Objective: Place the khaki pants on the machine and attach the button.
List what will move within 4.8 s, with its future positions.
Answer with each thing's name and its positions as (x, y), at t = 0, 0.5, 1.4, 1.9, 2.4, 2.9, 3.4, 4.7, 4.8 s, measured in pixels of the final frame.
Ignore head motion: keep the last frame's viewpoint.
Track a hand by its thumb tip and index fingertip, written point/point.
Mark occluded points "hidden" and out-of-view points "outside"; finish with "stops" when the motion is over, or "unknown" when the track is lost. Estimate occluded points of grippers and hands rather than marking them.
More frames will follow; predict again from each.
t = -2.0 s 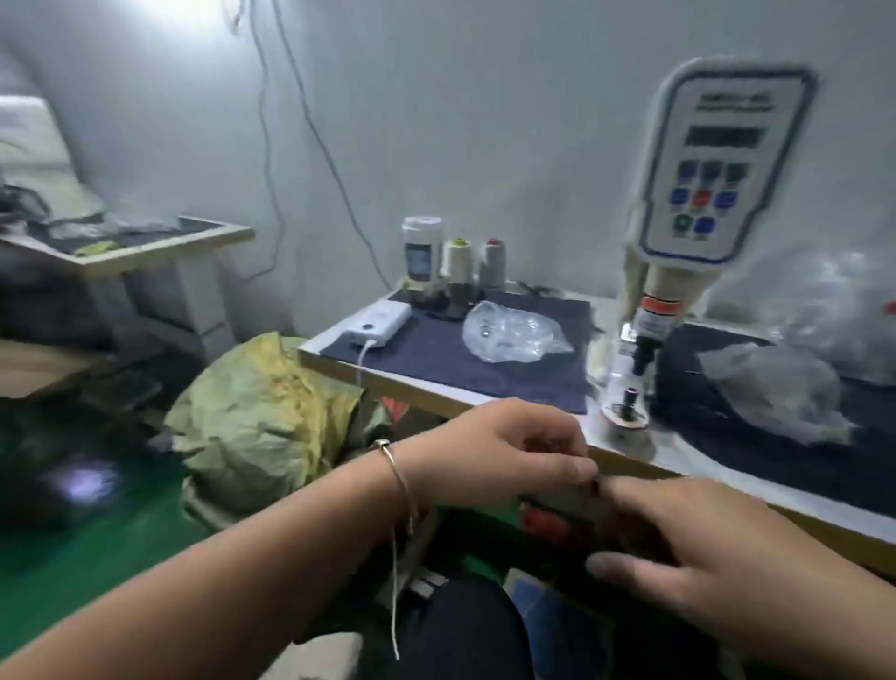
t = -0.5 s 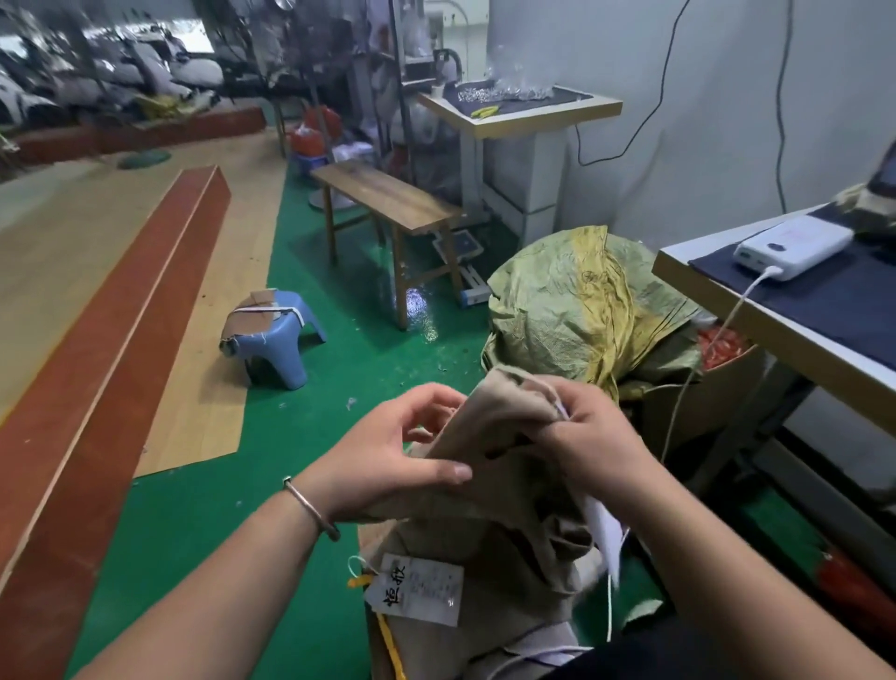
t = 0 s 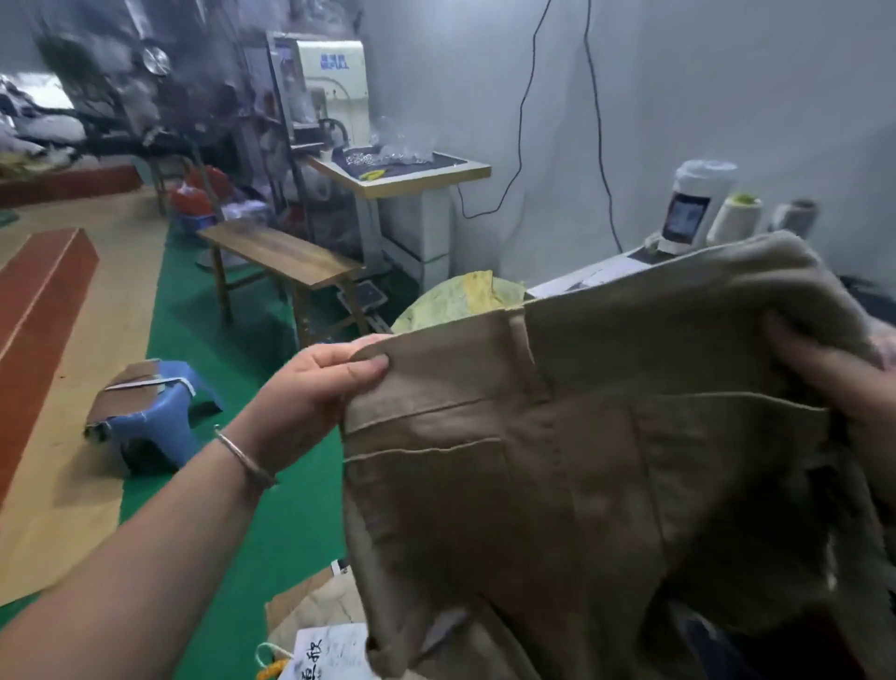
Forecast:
khaki pants: (602, 463) outside outside (796, 434) (775, 450) (782, 451) (779, 450) (774, 457) (776, 459)
left hand: (390, 368)/(416, 364) outside outside outside/(867, 343) (888, 383)/(840, 389) stops

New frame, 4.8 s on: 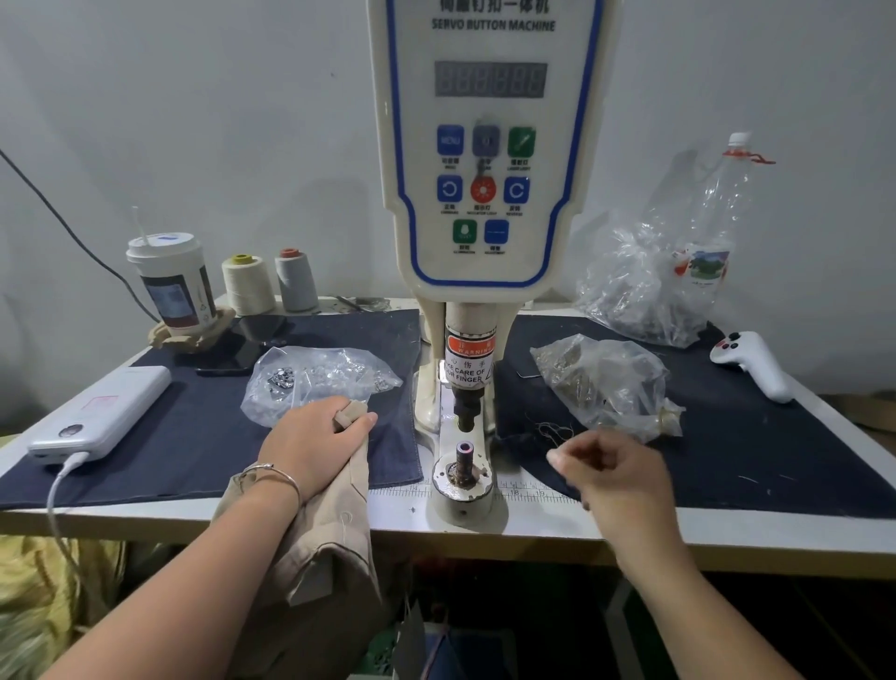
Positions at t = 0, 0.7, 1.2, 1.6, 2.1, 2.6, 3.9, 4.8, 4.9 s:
right hand: (550, 453)/(554, 462) (620, 401)/(604, 400) (604, 402)/(599, 405) (600, 400)/(593, 390) (594, 418)/(601, 414) (608, 416)/(619, 411) (613, 408)/(621, 409) (608, 408)/(606, 413) (602, 408)/(607, 414)

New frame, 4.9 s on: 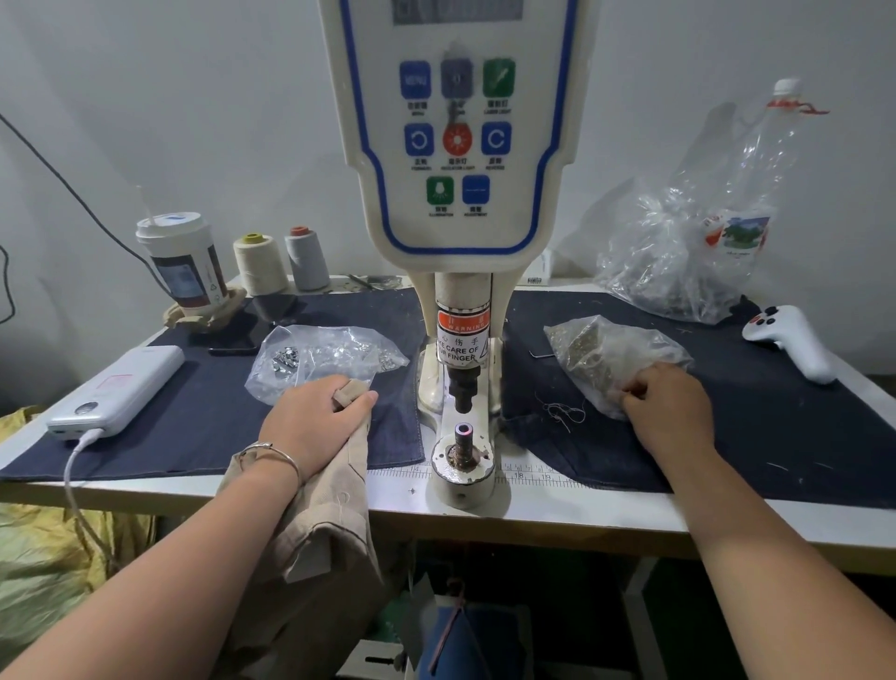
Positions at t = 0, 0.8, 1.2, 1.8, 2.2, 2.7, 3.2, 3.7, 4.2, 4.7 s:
small metal button cap: hidden hidden hidden hidden hidden hidden (526, 413) (470, 414) (466, 415) hidden
right hand: (619, 389)/(624, 394) (633, 397)/(625, 399) (634, 399)/(627, 400) (629, 397)/(626, 400) (638, 390)/(633, 398) (633, 393)/(628, 399) (527, 413)/(530, 426) (465, 417)/(471, 427) (467, 421)/(471, 423) (489, 425)/(463, 420)

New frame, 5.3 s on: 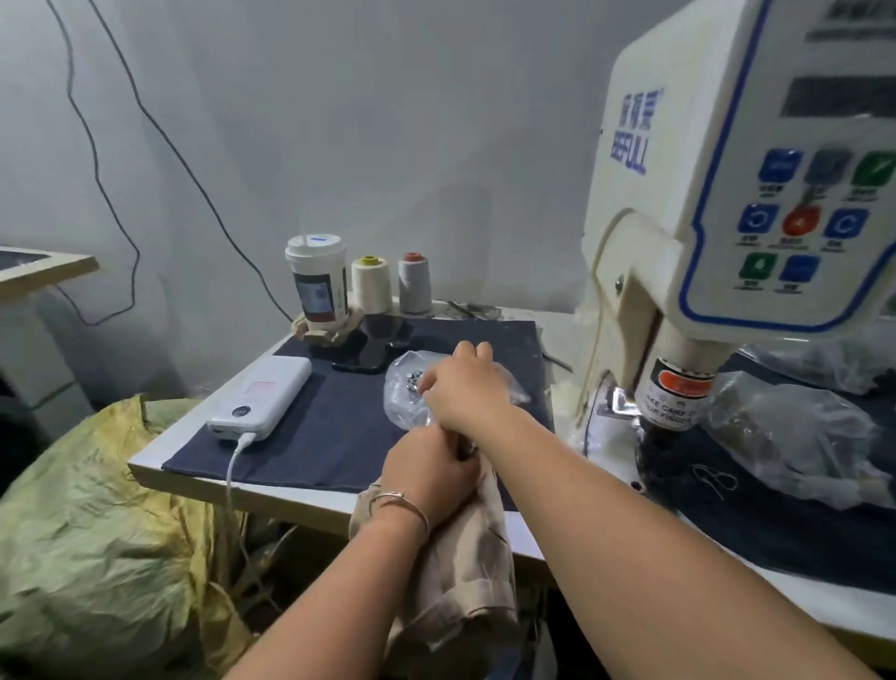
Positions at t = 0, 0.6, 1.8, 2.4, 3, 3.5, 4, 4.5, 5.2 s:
small silver button back: hidden hidden hidden hidden (767, 519) (763, 518) (654, 480) (644, 480) (656, 494)
left hand: (467, 445)/(458, 462) (476, 450)/(459, 459) (455, 447)/(448, 464) (479, 434)/(454, 461) (481, 433)/(460, 462) (481, 433)/(457, 463) (482, 432)/(453, 460) (482, 434)/(452, 460) (494, 431)/(459, 455)
right hand: (436, 383)/(421, 379) (414, 394)/(412, 373) (416, 363)/(407, 364) (767, 522)/(782, 534) (773, 517)/(775, 517) (753, 517)/(764, 520) (648, 485)/(650, 484) (629, 483)/(634, 477) (710, 502)/(715, 509)

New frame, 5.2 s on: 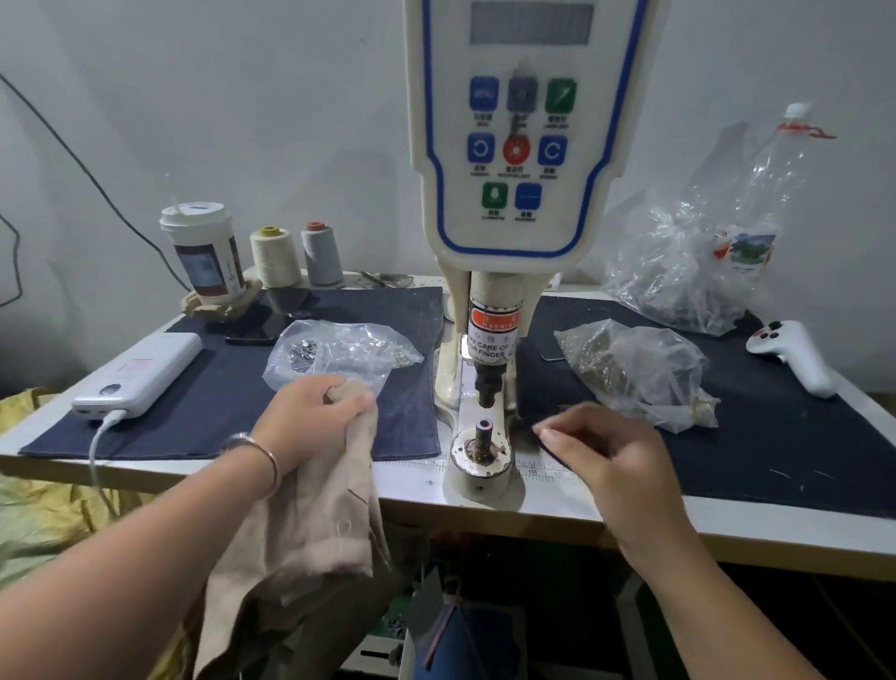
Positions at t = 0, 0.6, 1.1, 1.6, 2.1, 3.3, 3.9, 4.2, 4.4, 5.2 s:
khaki pants: (308, 533) (377, 634) (564, 583) (512, 536) (502, 510) (502, 528) (499, 536) (500, 537) (501, 537) (502, 516)
left hand: (370, 389)/(330, 413) (436, 555)/(487, 552) (455, 501)/(489, 463) (443, 434)/(455, 467) (445, 377)/(427, 419) (451, 402)/(432, 433) (449, 409)/(445, 435) (450, 408)/(441, 437) (450, 408)/(441, 436) (427, 383)/(403, 411)
right hand: (540, 432)/(538, 436) outside/(432, 611) (593, 491)/(566, 468) (560, 410)/(580, 447) (555, 371)/(584, 409) (555, 404)/(584, 444) (568, 408)/(575, 433) (570, 410)/(581, 439) (571, 410)/(580, 436) (575, 352)/(588, 398)

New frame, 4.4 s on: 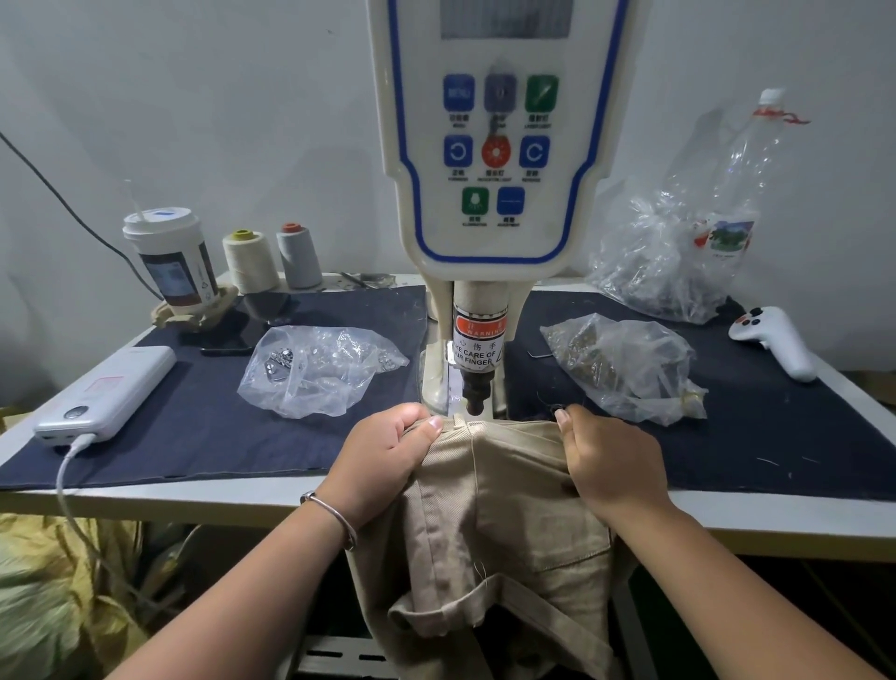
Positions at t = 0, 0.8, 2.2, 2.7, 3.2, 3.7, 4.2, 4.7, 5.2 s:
khaki pants: (497, 544) (498, 524) (331, 559) (345, 533) (351, 544) (352, 562) stops
left hand: (440, 416)/(432, 445) (415, 390)/(391, 422) (332, 424)/(359, 445) (365, 463)/(342, 461) (349, 457)/(346, 440) (349, 452)/(350, 449) (345, 457)/(342, 448) (358, 448)/(349, 449) (348, 453)/(338, 449)
right hand: (562, 409)/(572, 435) (564, 352)/(579, 399) (680, 394)/(648, 389) (613, 383)/(610, 376) (639, 356)/(631, 357) (484, 415)/(482, 413) (474, 424)/(474, 430) (481, 417)/(476, 420) (477, 422)/(472, 422)

